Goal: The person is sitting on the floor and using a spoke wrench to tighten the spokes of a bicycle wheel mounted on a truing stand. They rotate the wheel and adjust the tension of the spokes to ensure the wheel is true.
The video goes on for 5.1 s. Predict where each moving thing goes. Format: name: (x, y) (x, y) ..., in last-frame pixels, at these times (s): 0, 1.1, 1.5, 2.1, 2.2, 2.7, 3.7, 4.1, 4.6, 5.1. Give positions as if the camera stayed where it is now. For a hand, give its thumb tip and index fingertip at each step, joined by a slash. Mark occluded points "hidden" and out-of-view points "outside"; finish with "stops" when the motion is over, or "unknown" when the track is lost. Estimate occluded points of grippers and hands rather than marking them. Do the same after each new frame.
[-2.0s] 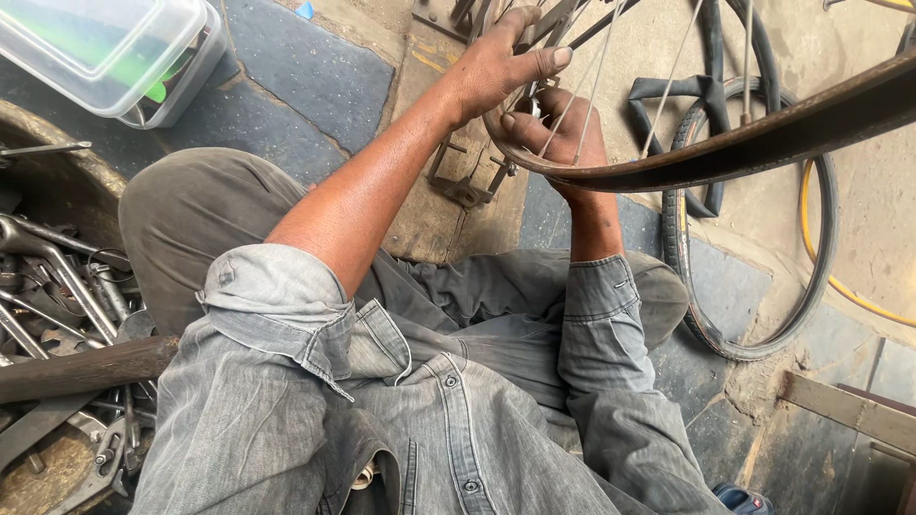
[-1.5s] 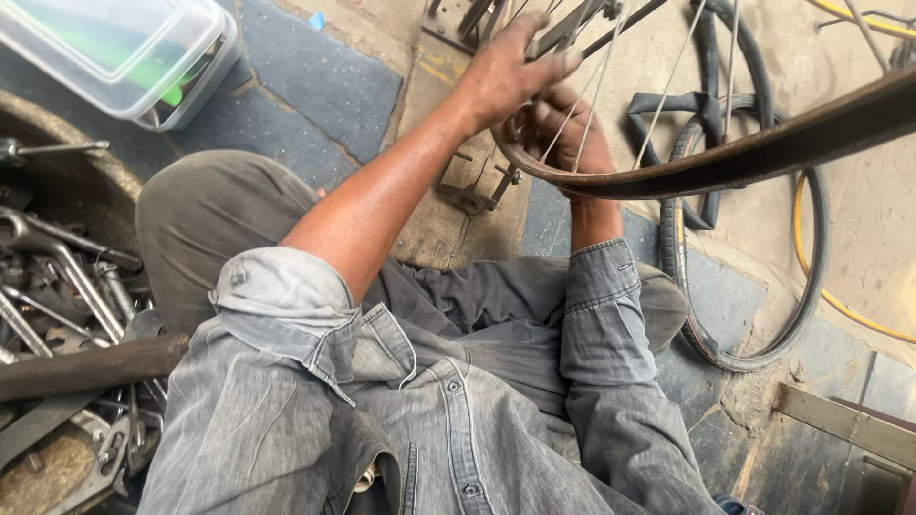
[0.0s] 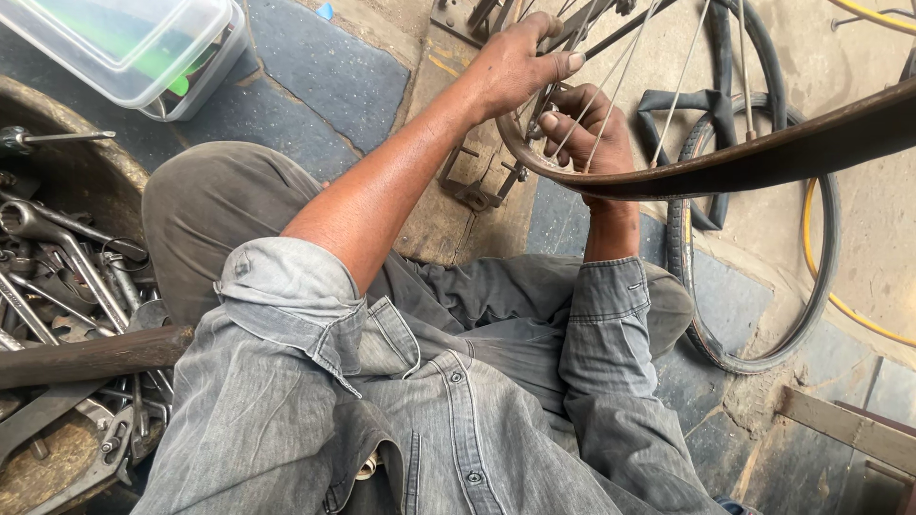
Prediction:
spoked bicycle wheel: (673, 86) (677, 95) (695, 97) (725, 8) (732, 4) outside outside (770, 62) (660, 116) (649, 133)
small ring-shaped spoke wrench: (545, 117) (542, 126) (539, 125) (544, 134) (545, 129) (556, 126) hidden hidden hidden (565, 205)
left hand: (576, 61)/(556, 23) (576, 66)/(558, 42) (578, 73)/(557, 59) (561, 103)/(535, 94) (563, 106)/(536, 95) (560, 116)/(542, 100) (570, 114)/(557, 101) (503, 68)/(485, 56) (504, 97)/(486, 77) (494, 105)/(483, 72)
right hand: (548, 113)/(552, 105) (535, 122)/(531, 126) (537, 133)/(523, 113) (546, 124)/(537, 109) (541, 122)/(536, 110) (575, 120)/(568, 110) outside (770, 107)/(751, 97) (582, 157)/(571, 153) (575, 156)/(567, 153)

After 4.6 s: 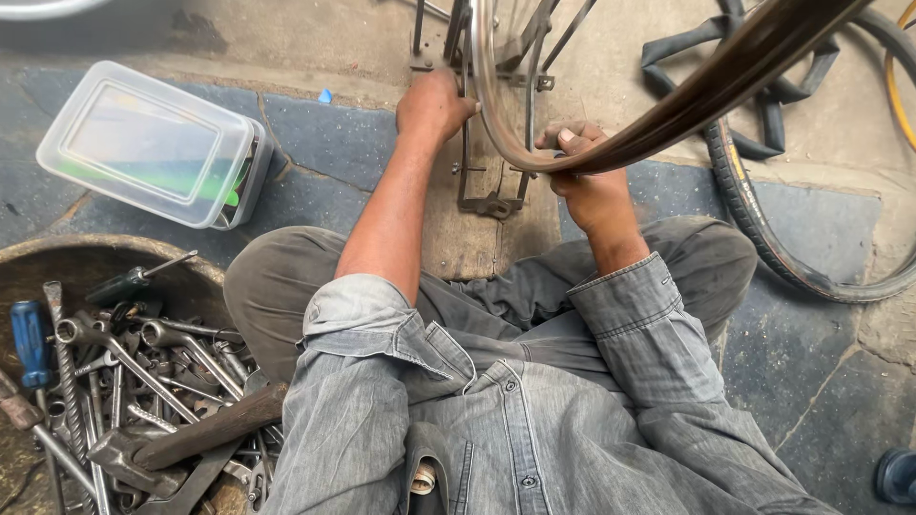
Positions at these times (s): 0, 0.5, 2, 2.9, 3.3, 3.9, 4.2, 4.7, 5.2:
spoked bicycle wheel: (630, 64) (626, 86) (623, 71) (624, 63) (623, 72) (628, 68) (629, 77) (633, 73) (595, 60)
left hand: (475, 106)/(452, 94) (469, 116)/(448, 91) (466, 112)/(445, 87) (466, 111)/(445, 91) (463, 108)/(448, 87) (463, 109)/(445, 88) (468, 111)/(446, 91) (463, 109)/(445, 91) (454, 100)/(437, 84)
right hand: (566, 136)/(555, 136) (559, 138)/(550, 137) (520, 167)/(526, 152) (529, 176)/(543, 134) (563, 159)/(565, 145) (537, 155)/(535, 143) (514, 161)/(520, 135) (514, 152)/(513, 138) (528, 155)/(530, 148)

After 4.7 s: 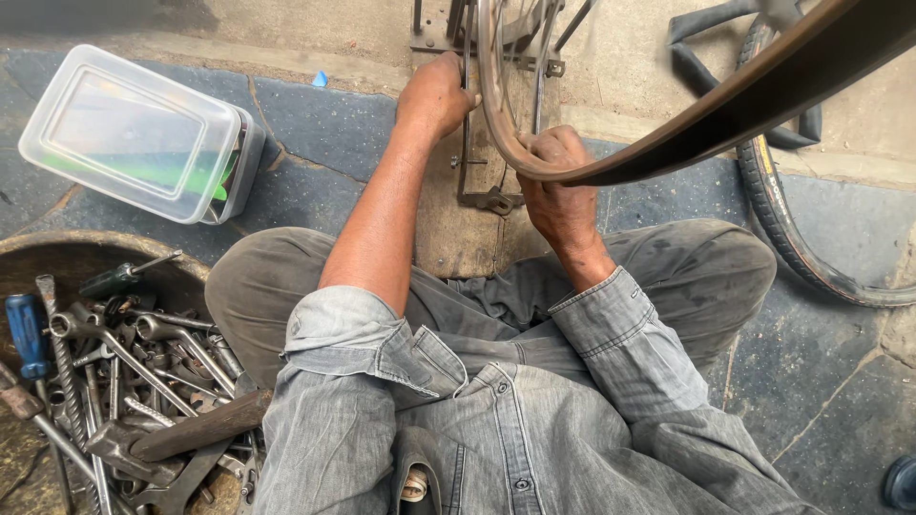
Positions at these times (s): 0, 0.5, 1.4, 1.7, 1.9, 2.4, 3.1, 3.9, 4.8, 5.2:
spoked bicycle wheel: (658, 79) (616, 66) (604, 70) (607, 72) (623, 61) (677, 11) (691, 14) (646, 53) outside outside
small ring-shaped spoke wrench: hidden (569, 186) (595, 211) (605, 222) (619, 206) (564, 129) (524, 113) (510, 123) (528, 112) (536, 112)
left hand: (471, 98)/(454, 77) (462, 89)/(445, 69) (449, 81)/(444, 58) (451, 81)/(444, 59) (460, 74)/(441, 43) (549, 29)/(535, 23) (543, 38)/(533, 15) (538, 35)/(534, 29) (545, 48)/(533, 50) (547, 55)/(541, 62)
right hand: (520, 155)/(520, 140) (533, 165)/(536, 157) (618, 175)/(614, 154) (654, 179)/(662, 146) (642, 177)/(633, 152) (569, 118)/(573, 98) (535, 102)/(520, 85) (510, 122)/(511, 99) (525, 124)/(519, 100) (525, 133)/(527, 103)

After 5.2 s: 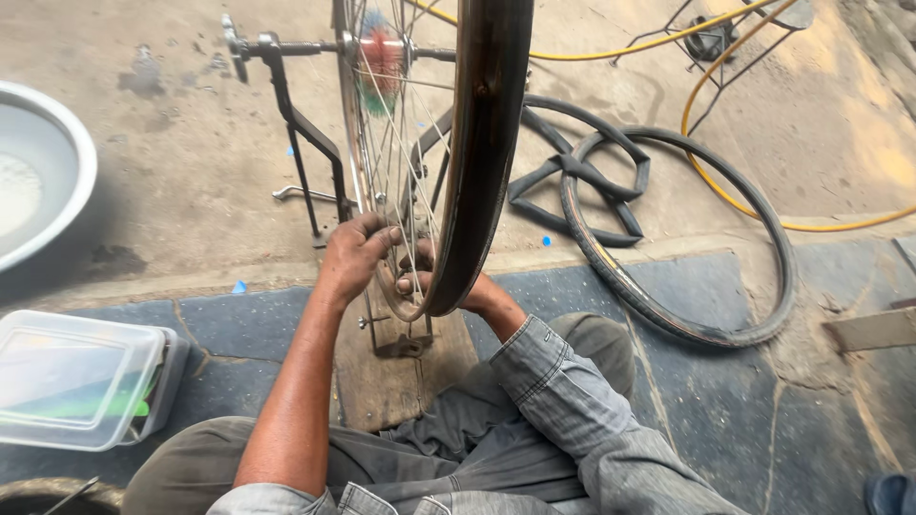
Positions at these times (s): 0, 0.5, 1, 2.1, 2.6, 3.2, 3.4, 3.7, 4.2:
spoked bicycle wheel: (429, 114) (435, 116) (437, 126) (442, 129) stops
small ring-shaped spoke wrench: (405, 266) (405, 265) (405, 272) (396, 278) stops
right hand: (401, 283)/(398, 262) (402, 260)/(392, 254) (403, 268)/(388, 264) (394, 283)/(386, 267) (393, 279)/(382, 274) (389, 261)/(384, 258) (390, 257)/(384, 260) (399, 264)/(387, 264) (391, 282)/(388, 271)

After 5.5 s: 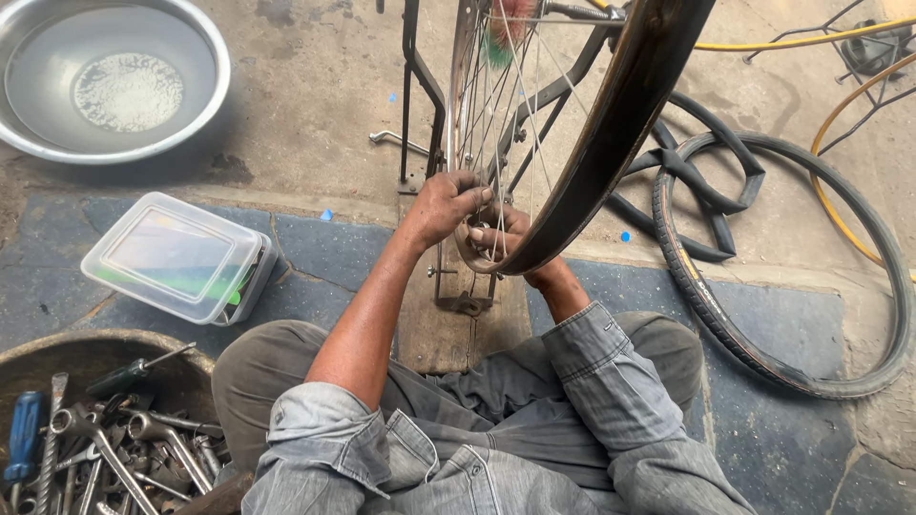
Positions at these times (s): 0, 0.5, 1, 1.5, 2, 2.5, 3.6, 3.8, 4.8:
spoked bicycle wheel: (565, 93) (566, 84) (571, 83) (571, 84) (569, 83) (561, 84) (500, 67) (499, 67) (523, 100)
left hand: (487, 195)/(484, 196) (489, 228)/(486, 218) (491, 235)/(484, 221) (494, 232)/(490, 223) (497, 237)/(491, 225) (490, 236)/(485, 222) (475, 204)/(471, 208) (475, 203)/(470, 210) (494, 199)/(484, 195)
right hand: (475, 233)/(473, 224) (500, 233)/(492, 201) (486, 229)/(485, 216) (486, 229)/(485, 220) (489, 229)/(487, 220) (490, 234)/(480, 227) (479, 222)/(482, 210) (481, 216)/(482, 214) (499, 216)/(486, 209)

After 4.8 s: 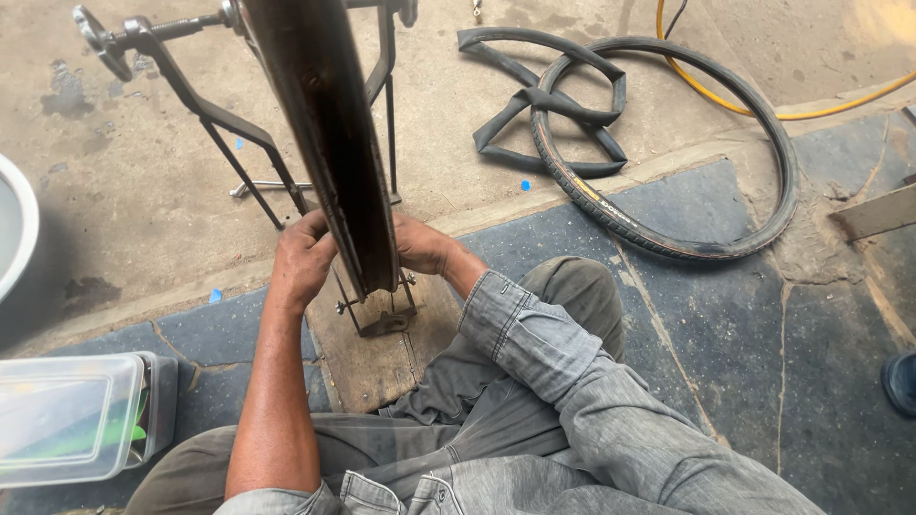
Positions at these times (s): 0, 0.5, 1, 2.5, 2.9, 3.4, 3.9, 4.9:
spoked bicycle wheel: (326, 114) (364, 161) (412, 157) (350, 98) (329, 49) (302, 45) (307, 39) (270, 45)
small ring-shaped spoke wrench: hidden (352, 248) (383, 236) hidden (360, 251) (353, 257) (353, 247) (355, 239)
left hand: (348, 222)/(343, 220) (339, 223)/(334, 214) (362, 246)/(351, 231) (366, 226)/(343, 238) (357, 232)/(362, 229) (330, 256)/(366, 216) (331, 251)/(363, 220) (313, 257)/(351, 227)
right hand: (360, 236)/(349, 234) (357, 259)/(339, 232) (378, 218)/(364, 212) (372, 243)/(359, 229) (363, 241)/(347, 227) (380, 246)/(339, 225) (388, 225)/(358, 232) (392, 209)/(367, 218)

